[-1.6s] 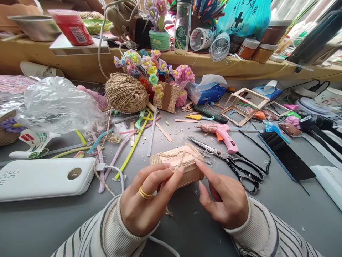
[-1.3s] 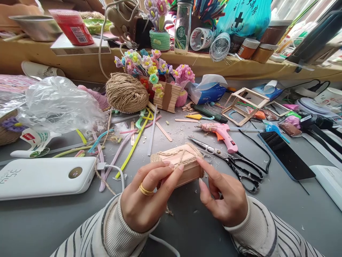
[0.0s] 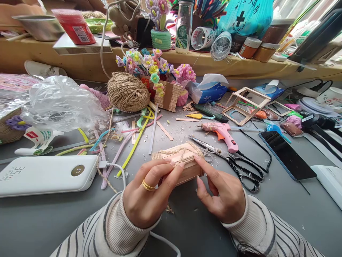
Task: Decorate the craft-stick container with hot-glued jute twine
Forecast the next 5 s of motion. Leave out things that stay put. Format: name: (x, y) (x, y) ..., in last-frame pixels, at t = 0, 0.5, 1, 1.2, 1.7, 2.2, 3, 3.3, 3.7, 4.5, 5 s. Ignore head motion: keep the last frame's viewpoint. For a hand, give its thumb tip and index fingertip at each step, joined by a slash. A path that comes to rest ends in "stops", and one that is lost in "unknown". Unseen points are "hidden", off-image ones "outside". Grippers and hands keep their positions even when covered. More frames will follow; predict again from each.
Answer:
left hand: (168, 173)/(181, 168) (167, 173)/(182, 169) (167, 172)/(182, 169) (168, 173)/(182, 168) (171, 175)/(183, 168) (172, 176)/(183, 168) (170, 175)/(178, 170) (170, 175)/(180, 167) (169, 176)/(178, 168) (170, 177)/(182, 167) (175, 177)/(185, 167)
right hand: (201, 179)/(195, 158) (201, 178)/(195, 158) (203, 179)/(199, 156) (200, 180)/(194, 158) (198, 180)/(192, 157) (196, 180)/(190, 159) (190, 181)/(183, 161) (192, 181)/(182, 162) (191, 182)/(182, 163) (194, 187)/(183, 159) (200, 179)/(191, 157)

